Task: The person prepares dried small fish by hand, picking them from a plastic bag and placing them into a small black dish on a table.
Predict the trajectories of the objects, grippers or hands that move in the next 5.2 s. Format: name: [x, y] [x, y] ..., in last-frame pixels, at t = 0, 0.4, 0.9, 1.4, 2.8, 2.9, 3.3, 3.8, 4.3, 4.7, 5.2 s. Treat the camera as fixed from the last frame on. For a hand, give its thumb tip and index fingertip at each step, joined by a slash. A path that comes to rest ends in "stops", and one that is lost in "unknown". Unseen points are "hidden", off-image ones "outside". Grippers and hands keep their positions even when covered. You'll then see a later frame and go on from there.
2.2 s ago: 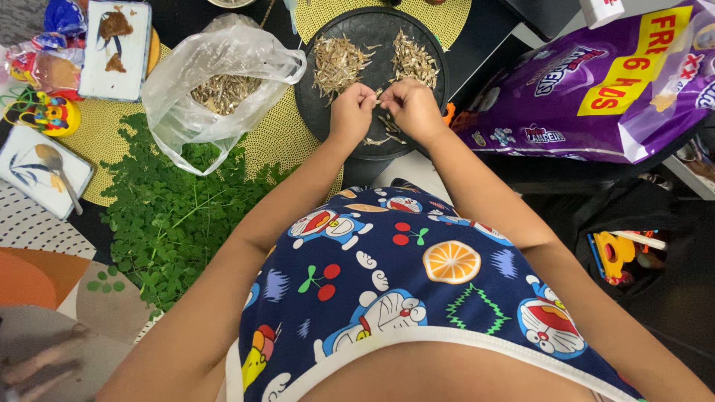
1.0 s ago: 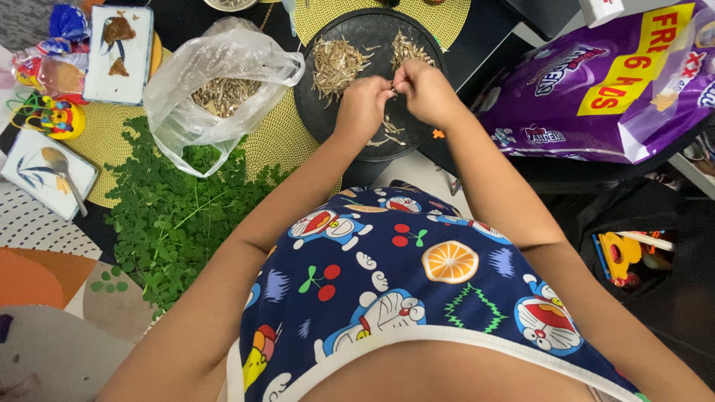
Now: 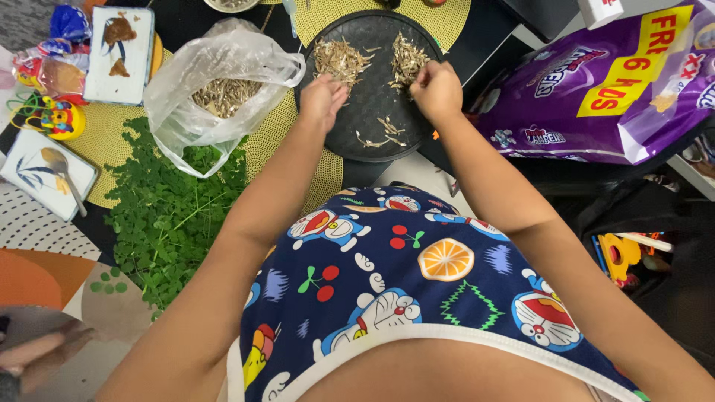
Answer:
small dried fish: [384, 122] [385, 118] [387, 105] [382, 97] [335, 80] [334, 78] hidden hidden hidden hidden hidden
small dried fish: hidden hidden hidden [386, 123] [386, 123] [382, 120] [378, 108] [375, 104] [384, 103] [344, 90] hidden
left hand: [334, 84]/[335, 75] [331, 82]/[327, 62] [391, 126]/[382, 111] [373, 104]/[372, 105] [338, 84]/[329, 78] [338, 84]/[331, 77] [371, 110]/[371, 108] [372, 113]/[369, 111] [380, 106]/[379, 108] [343, 88]/[346, 85] [357, 98]/[350, 83]
right hand: [420, 81]/[425, 81] [397, 125]/[399, 119] [390, 104]/[390, 107] [390, 96]/[389, 86] [404, 90]/[398, 85] [382, 119]/[389, 112] [379, 99]/[380, 101] [381, 98]/[381, 93] [390, 90]/[389, 96] [425, 82]/[430, 81] [388, 128]/[392, 122]

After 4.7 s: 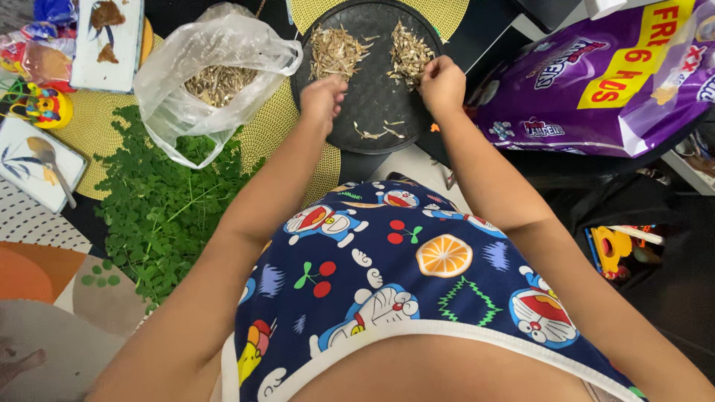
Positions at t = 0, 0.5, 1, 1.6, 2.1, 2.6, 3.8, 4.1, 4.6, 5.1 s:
small dried fish: [393, 123] [386, 119] [377, 107] [367, 99] [329, 78] hidden hidden hidden hidden hidden
small dried fish: [393, 133] [393, 133] [393, 133] [393, 133] [388, 133] [372, 107] [360, 110] [365, 112] [362, 116] [331, 78]
left hand: [340, 82]/[343, 79] [354, 92]/[347, 77] [375, 111]/[372, 109] [364, 106]/[364, 108] [334, 79]/[326, 76] [366, 114]/[365, 109] [352, 108]/[346, 96] [359, 114]/[358, 114] [360, 119]/[359, 123] [330, 84]/[327, 74]
right hand: [423, 76]/[428, 76] [386, 124]/[390, 117] [384, 91]/[381, 95] [413, 83]/[415, 79] [391, 147]/[399, 139] [387, 109]/[384, 109] [369, 110]/[370, 110] [367, 116]/[370, 108] [391, 87]/[391, 87] [383, 106]/[384, 99]

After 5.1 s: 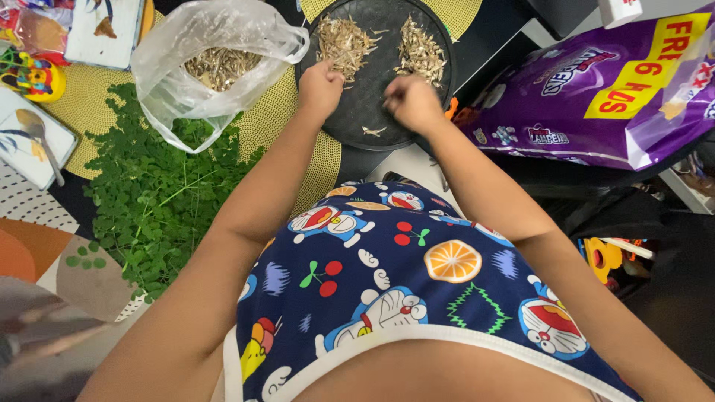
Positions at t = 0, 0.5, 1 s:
small dried fish: [373, 131] [371, 111] [366, 97]
left hand: [337, 76]/[335, 66] [357, 112]/[353, 103] [360, 90]/[362, 91]
right hand: [390, 104]/[391, 97] [377, 114]/[381, 110] [373, 97]/[369, 92]

